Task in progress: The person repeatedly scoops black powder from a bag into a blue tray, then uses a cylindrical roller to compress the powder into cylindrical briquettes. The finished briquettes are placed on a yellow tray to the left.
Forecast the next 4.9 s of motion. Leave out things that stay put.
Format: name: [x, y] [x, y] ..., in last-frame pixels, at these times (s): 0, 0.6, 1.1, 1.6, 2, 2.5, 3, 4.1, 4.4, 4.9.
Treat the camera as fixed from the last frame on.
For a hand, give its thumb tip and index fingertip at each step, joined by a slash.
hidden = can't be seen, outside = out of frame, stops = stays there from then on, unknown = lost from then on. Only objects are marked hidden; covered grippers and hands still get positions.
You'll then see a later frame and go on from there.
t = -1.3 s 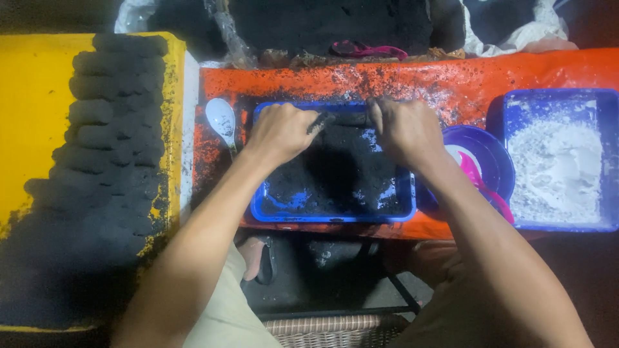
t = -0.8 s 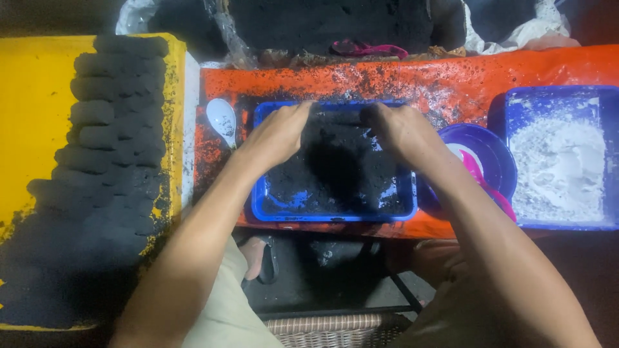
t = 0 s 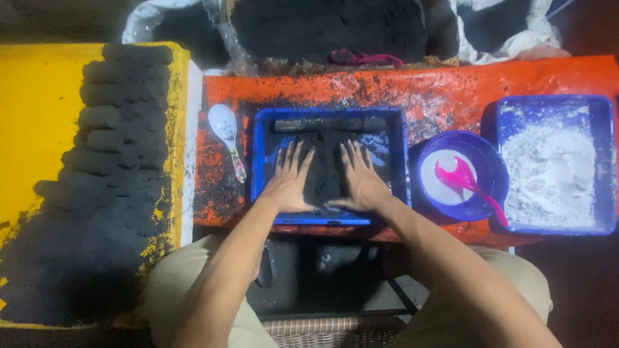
left hand: [318, 212]/[315, 151] [319, 192]/[326, 153] [309, 169]/[317, 149] [306, 139]/[312, 128] [299, 126]/[309, 119] [307, 130]/[315, 116] [311, 133]/[309, 135] [319, 145]/[319, 136] [307, 192]/[293, 143] [332, 200]/[324, 144]
right hand: [324, 206]/[340, 147] [341, 175]/[329, 157] [354, 156]/[342, 136] [349, 137]/[353, 121] [368, 123]/[364, 101] [364, 113]/[358, 100] [365, 105]/[366, 110] [354, 134]/[352, 121] [354, 189]/[359, 141] [328, 183]/[326, 153]

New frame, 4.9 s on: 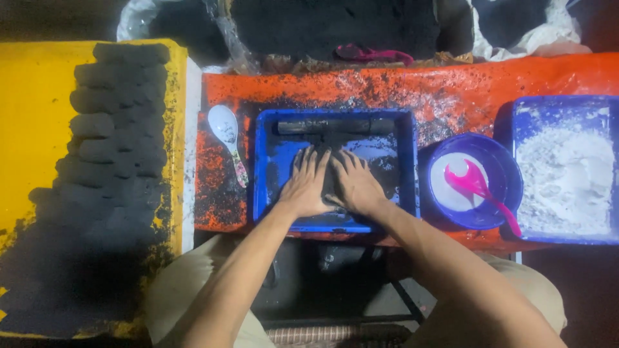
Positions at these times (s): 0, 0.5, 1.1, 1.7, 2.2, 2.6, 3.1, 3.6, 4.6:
dark cylindrical roller tube: [335, 127] [335, 127] [335, 127] [335, 127] [299, 127] [299, 125] [300, 132] stops
left hand: [337, 210]/[329, 151] [317, 190]/[326, 166] [323, 160]/[285, 133] [320, 157]/[317, 140] [321, 161]/[304, 133] [331, 169]/[309, 134] [336, 167]/[323, 129] [323, 182]/[324, 157] [316, 199]/[326, 169]
right hand: [333, 191]/[331, 159] [342, 189]/[342, 167] [334, 159]/[353, 137] [335, 150]/[336, 150] [335, 142]/[338, 125] [319, 135]/[336, 115] [335, 133]/[342, 120] [336, 179]/[347, 155] [344, 188]/[339, 173]

